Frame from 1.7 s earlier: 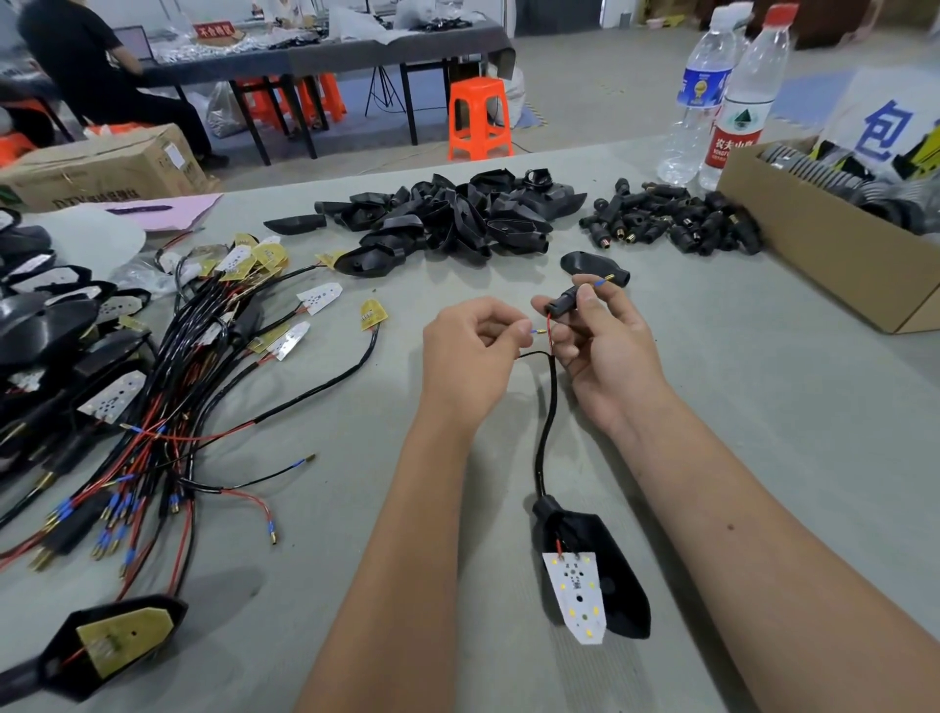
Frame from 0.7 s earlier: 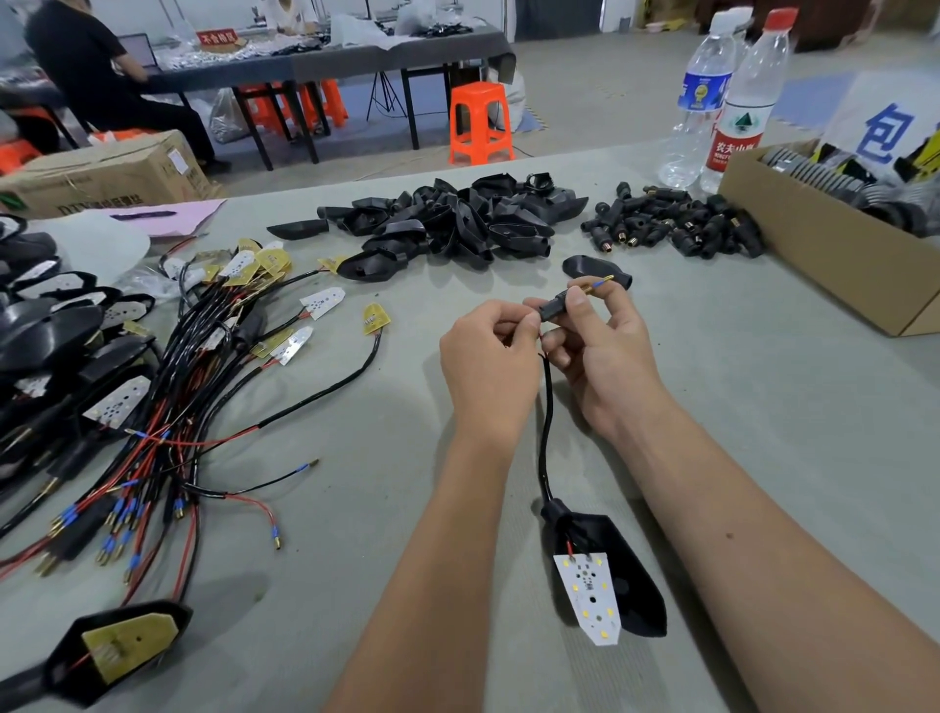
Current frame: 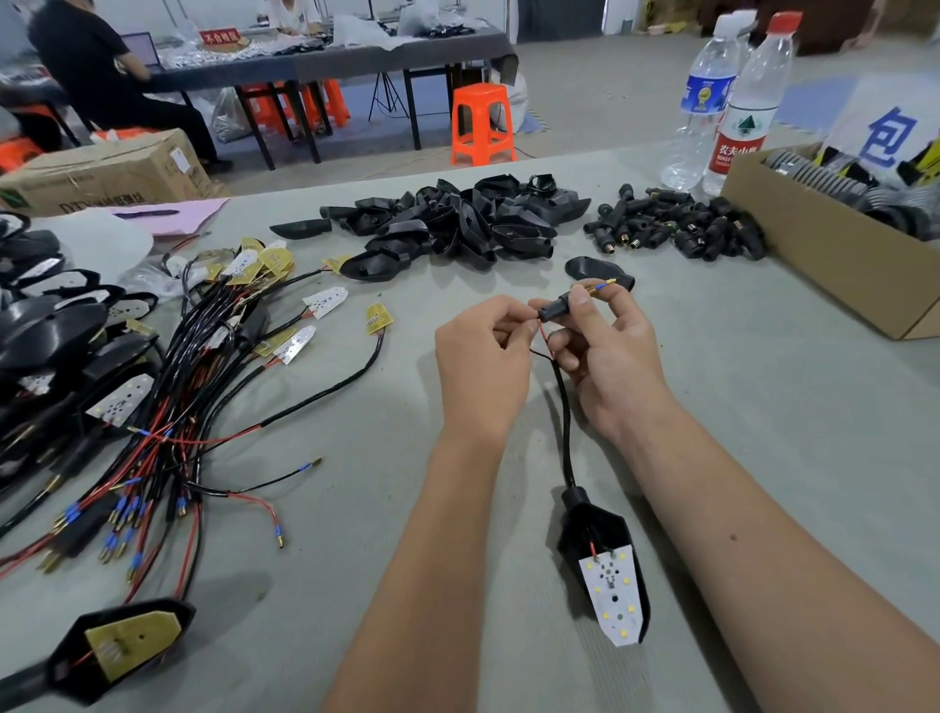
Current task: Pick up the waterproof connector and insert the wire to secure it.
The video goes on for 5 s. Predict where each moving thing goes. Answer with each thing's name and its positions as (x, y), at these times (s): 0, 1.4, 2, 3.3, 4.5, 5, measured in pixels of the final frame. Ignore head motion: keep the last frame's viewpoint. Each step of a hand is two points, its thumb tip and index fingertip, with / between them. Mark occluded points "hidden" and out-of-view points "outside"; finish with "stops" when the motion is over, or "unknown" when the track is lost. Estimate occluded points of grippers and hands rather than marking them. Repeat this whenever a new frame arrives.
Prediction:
black mirror housing with white LED board and cable: (604, 566) (624, 544) (610, 531) (478, 494) (469, 484) (470, 476)
black cylindrical waterproof connector: (555, 309) (564, 312) (582, 305) (583, 325) (566, 324) (543, 311)
left hand: (528, 327)/(539, 325) (534, 333)/(542, 339) (544, 343)/(546, 339) (527, 353)/(532, 362) (513, 344)/(517, 347) (499, 338)/(504, 343)
right hand: (571, 290)/(574, 290) (578, 286)/(574, 284) (594, 289)/(581, 282) (623, 287)/(601, 306) (600, 295)/(590, 318) (571, 288)/(557, 291)

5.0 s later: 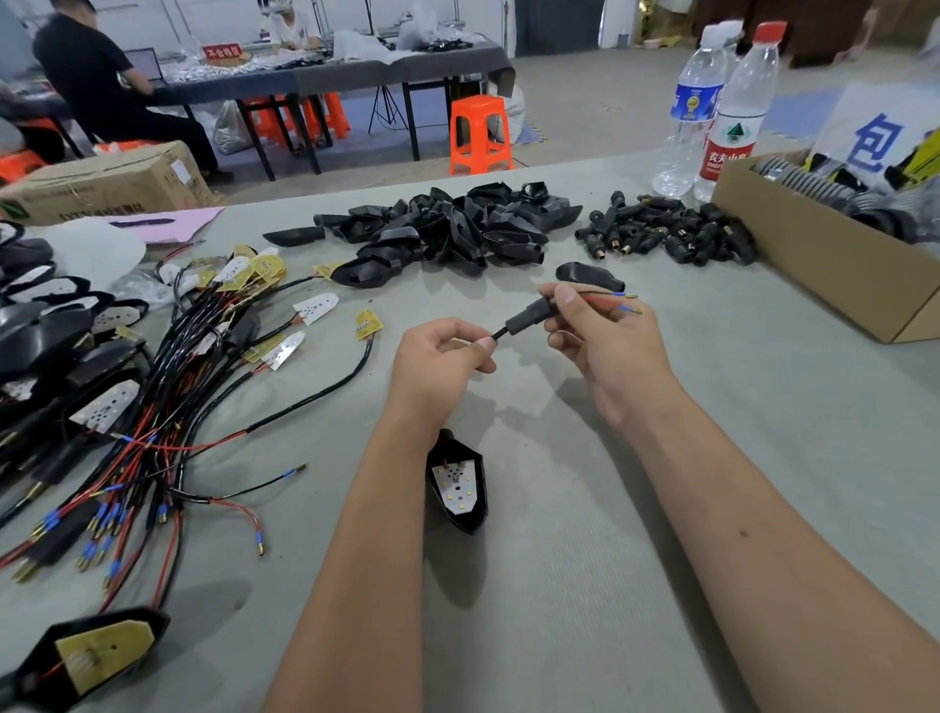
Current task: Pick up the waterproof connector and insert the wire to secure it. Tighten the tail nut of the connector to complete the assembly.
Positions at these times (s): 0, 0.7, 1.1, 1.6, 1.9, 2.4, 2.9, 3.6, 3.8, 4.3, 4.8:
black mirror housing with white LED board and cable: (457, 482) (466, 480) (482, 518) (498, 500) (493, 471) (500, 471) (511, 460) (487, 405) (483, 381) (482, 363) (479, 339)
black cylindrical waterproof connector: (530, 316) (535, 326) (534, 332) (552, 346) (550, 324) (541, 333) (554, 340) (542, 330) (548, 322) (549, 320) (546, 315)
left hand: (486, 343)/(491, 347) (488, 340)/(498, 345) (506, 341)/(523, 343) (527, 363)/(526, 373) (512, 355)/(516, 362) (524, 350)/(527, 352) (532, 354)/(538, 369) (521, 348)/(520, 363) (507, 329)/(517, 353) (496, 353)/(503, 341) (487, 349)/(495, 331)
right hand: (558, 293)/(544, 296) (561, 304)/(551, 314) (556, 302)/(538, 316) (627, 290)/(603, 303) (587, 287)/(577, 293) (567, 302)/(557, 314) (611, 292)/(603, 303) (572, 284)/(561, 304) (571, 290)/(570, 305) (574, 279)/(581, 309) (576, 276)/(557, 300)

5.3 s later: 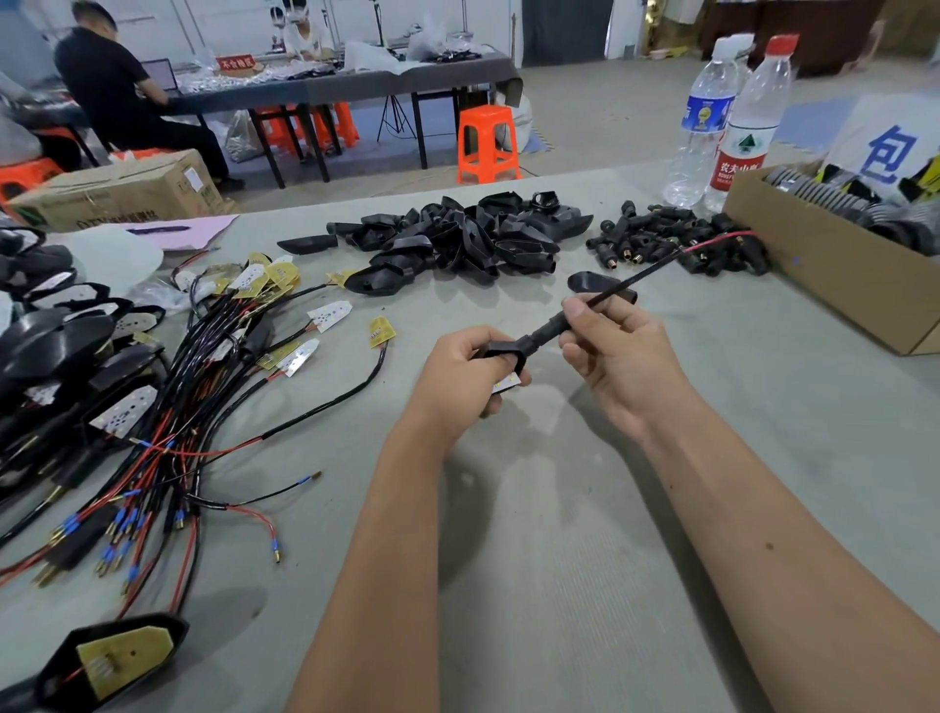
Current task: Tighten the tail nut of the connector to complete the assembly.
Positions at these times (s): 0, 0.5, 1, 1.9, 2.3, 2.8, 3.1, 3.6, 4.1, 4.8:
black mirror housing with white LED board and cable: (499, 362) (488, 353) (488, 357) (507, 382) (504, 355) (490, 338) (500, 356) (498, 358) (489, 357) (470, 357)
black cylindrical waterproof connector: (557, 325) (543, 330) (541, 332) (556, 337) (562, 328) (551, 324) (558, 331) (550, 327) (548, 339) (531, 353)
left hand: (511, 361)/(525, 360) (514, 352)/(509, 353) (515, 357)/(520, 359) (515, 366)/(516, 366) (499, 365)/(507, 357) (468, 344)/(465, 336) (486, 375)/(479, 353) (497, 374)/(496, 359) (488, 360)/(493, 349) (471, 341)/(475, 353)
right hand: (568, 300)/(569, 308) (561, 319)/(552, 312) (560, 328)/(548, 314) (574, 310)/(563, 321) (583, 305)/(580, 322) (584, 301)/(576, 316) (582, 305)/(579, 320) (601, 293)/(593, 311) (587, 299)/(591, 329) (547, 313)/(572, 342)

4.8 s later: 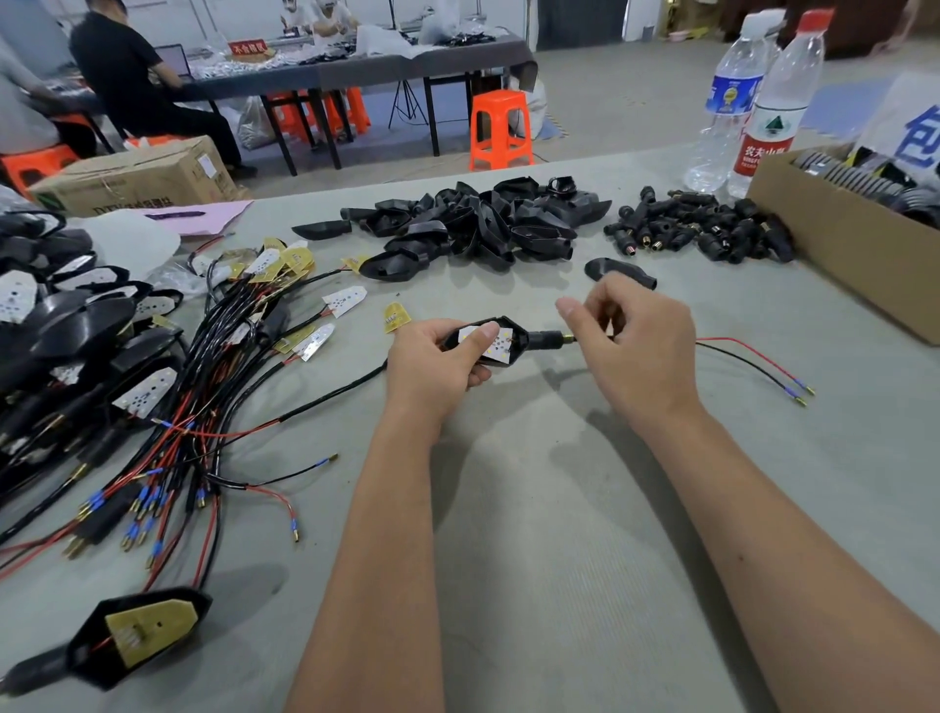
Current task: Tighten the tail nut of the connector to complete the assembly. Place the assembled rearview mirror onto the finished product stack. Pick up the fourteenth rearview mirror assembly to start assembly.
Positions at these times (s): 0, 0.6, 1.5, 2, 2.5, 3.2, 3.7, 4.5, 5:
black mirror housing with white LED board and cable: (486, 343) (485, 337) (406, 318) (51, 281) hidden hidden hidden hidden hidden
black cylindrical waterproof connector: (548, 340) (555, 355) (460, 350) (34, 368) hidden hidden hidden hidden hidden
yellow-backed LED board with black and red cable: (327, 397) (327, 397) (327, 397) (327, 397) (327, 397) (404, 358) (678, 279) (716, 286) (625, 311)
black pointed mirror housing shell: (620, 272) (620, 272) (620, 272) (620, 272) (620, 272) (620, 272) (620, 272) (526, 300) (522, 341)
left hand: (488, 326)/(491, 339) (467, 332)/(484, 341) (393, 303)/(426, 336) outside/(41, 466) outside (375, 376)/(370, 377) (599, 295)/(610, 329) (517, 285)/(525, 284) (474, 373)/(488, 350)
right hand: (566, 298)/(590, 329) (529, 360)/(530, 346) (453, 356)/(453, 372) (8, 349)/(93, 380) outside/(19, 313) (464, 331)/(458, 340) (647, 282)/(633, 289) (628, 308)/(638, 309) (543, 350)/(548, 345)

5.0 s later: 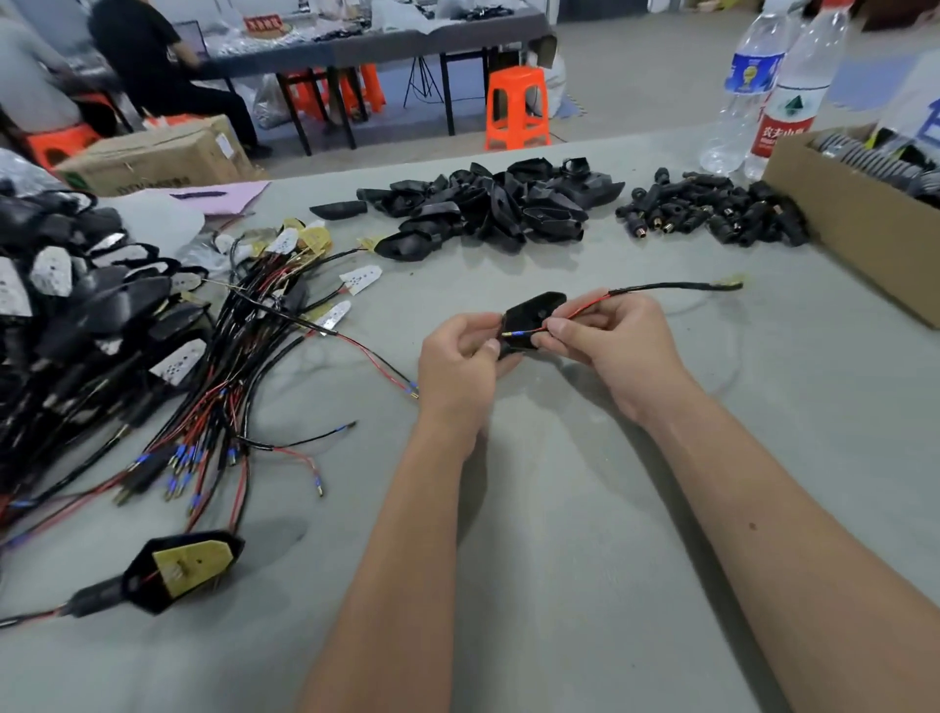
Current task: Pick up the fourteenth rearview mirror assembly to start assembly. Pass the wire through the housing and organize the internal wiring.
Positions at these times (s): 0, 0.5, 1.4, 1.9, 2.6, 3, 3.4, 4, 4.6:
yellow-backed LED board with black and red cable: (629, 290) (627, 290) (616, 282) (560, 292) (507, 321) (487, 344) (478, 349) (487, 352) (489, 350)
black pointed mirror housing shell: (530, 320) (532, 325) (540, 304) (614, 295) (574, 305) (549, 323) (540, 329) (542, 317) (564, 311)
left hand: (483, 349)/(497, 327) (483, 347)/(505, 321) (497, 322)/(493, 325) (462, 325)/(461, 324) (497, 317)/(480, 296) (533, 342)/(524, 324) (513, 350)/(506, 334) (525, 337)/(516, 323) (522, 345)/(513, 323)
right hand: (550, 327)/(554, 323) (557, 323)/(562, 318) (575, 275)/(599, 284) (638, 255)/(628, 286) (585, 284)/(578, 281) (581, 276)/(605, 249) (605, 271)/(603, 274) (561, 310)/(568, 295) (571, 310)/(564, 297)

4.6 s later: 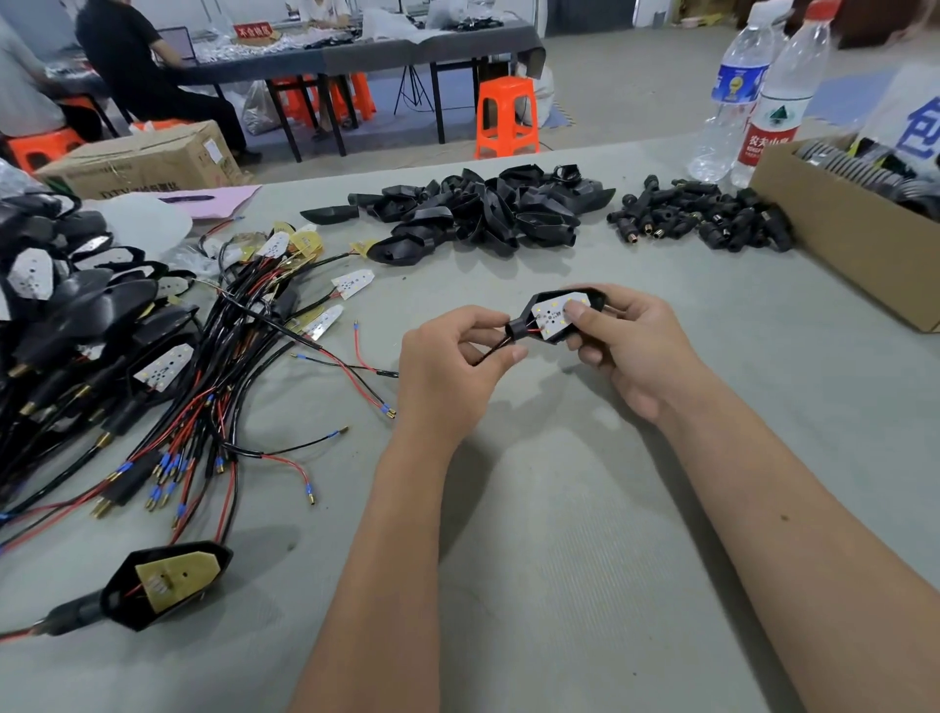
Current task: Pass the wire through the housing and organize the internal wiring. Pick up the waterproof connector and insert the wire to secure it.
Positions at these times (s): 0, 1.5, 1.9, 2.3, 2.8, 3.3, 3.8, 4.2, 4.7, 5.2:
yellow-backed LED board with black and red cable: (486, 353) (512, 329) (537, 352) (522, 344) (513, 395) (481, 484) (478, 503) (473, 498) stops
black pointed mirror housing shell: (558, 315) (615, 309) (607, 407) (567, 426) (576, 431) (567, 542) (570, 548) (569, 551) (573, 553) (573, 560)
black cylindrical waterproof connector: hidden hidden hidden (634, 209) (642, 250) (594, 316) (571, 342) (570, 309) stops
left hand: (517, 349)/(509, 326) (478, 310)/(503, 336) (535, 302)/(555, 307) (559, 266)/(536, 262) (516, 281)/(522, 278) (513, 322)/(530, 344) (535, 325)/(542, 325) (528, 317)/(535, 324) (535, 324)/(526, 327) (530, 338)/(522, 330)
right hand: (566, 313)/(559, 300) (619, 312)/(621, 306) (644, 371)/(678, 388) (624, 243)/(613, 228) (646, 243)/(648, 243) (591, 295)/(588, 285) (545, 312)/(545, 323) (580, 296)/(570, 287) (574, 301)/(559, 293) (570, 303)/(565, 291)

